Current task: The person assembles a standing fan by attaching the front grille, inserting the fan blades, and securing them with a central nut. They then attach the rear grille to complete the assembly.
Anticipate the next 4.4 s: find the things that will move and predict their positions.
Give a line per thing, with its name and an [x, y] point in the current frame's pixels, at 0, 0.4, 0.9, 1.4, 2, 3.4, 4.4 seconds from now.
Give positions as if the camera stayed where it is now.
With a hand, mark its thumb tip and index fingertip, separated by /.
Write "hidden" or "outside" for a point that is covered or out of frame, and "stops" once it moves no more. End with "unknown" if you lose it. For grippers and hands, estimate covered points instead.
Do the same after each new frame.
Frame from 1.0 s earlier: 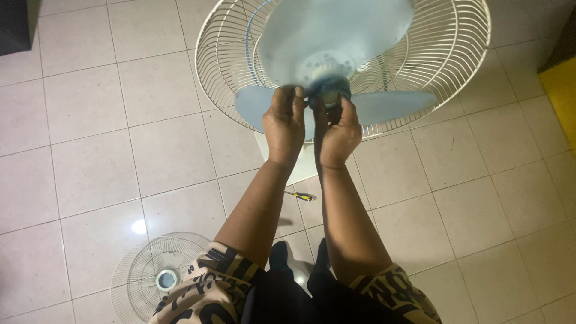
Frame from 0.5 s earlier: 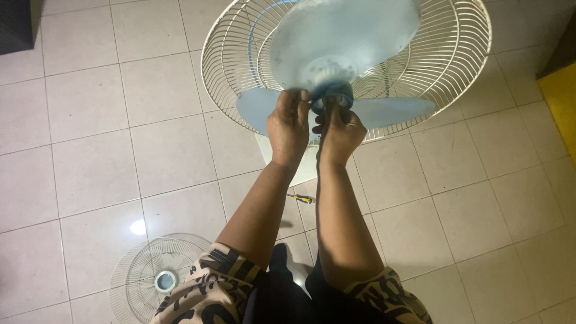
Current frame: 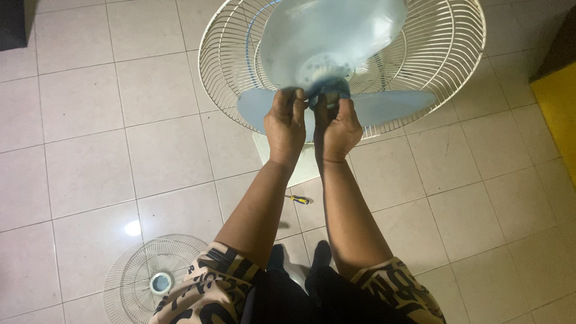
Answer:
dark blue blade nut: [328, 93] [333, 99] [331, 96] [329, 101] [362, 121] stops
light blue three-blade fan propeller: [327, 73] [333, 80] [330, 79] [333, 83] [361, 113] stops
blue grille rim ring: [313, 61] [313, 61] [313, 61] [313, 61] [313, 61] [355, 54] [372, 92]
left hand: [301, 94]/[299, 94] [307, 97]/[304, 95] [306, 96]/[304, 95] [304, 93]/[297, 89] [348, 46]/[345, 11] outside [339, 49]/[344, 22]
right hand: [321, 96]/[332, 99] [336, 99]/[334, 109] [330, 98]/[336, 103] [330, 113]/[334, 112] [409, 68]/[407, 66] [470, 12]/outside [475, 71]/[481, 53]

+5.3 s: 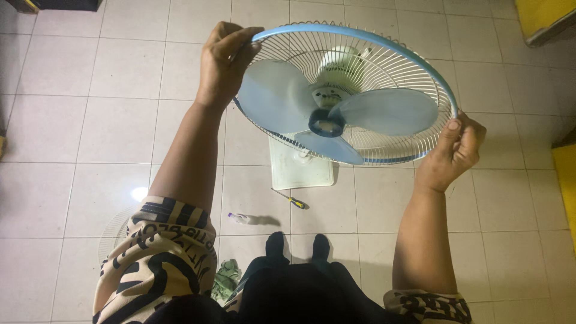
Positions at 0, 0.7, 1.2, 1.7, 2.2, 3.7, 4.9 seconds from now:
blue grille rim ring: [344, 95] [335, 90] [354, 72] [363, 77] [363, 74] [343, 86] [351, 81]
left hand: [259, 44]/[259, 30] [218, 95]/[220, 84] [235, 118]/[229, 109] [257, 132]/[252, 120] [266, 139]/[263, 133] [224, 90]/[222, 80] [276, 154]/[274, 144]
right hand: [454, 123]/[445, 123] [435, 157]/[435, 155] [389, 169]/[404, 162] [371, 166]/[395, 156] [356, 162]/[372, 157] [423, 151]/[423, 144] [349, 170]/[356, 159]

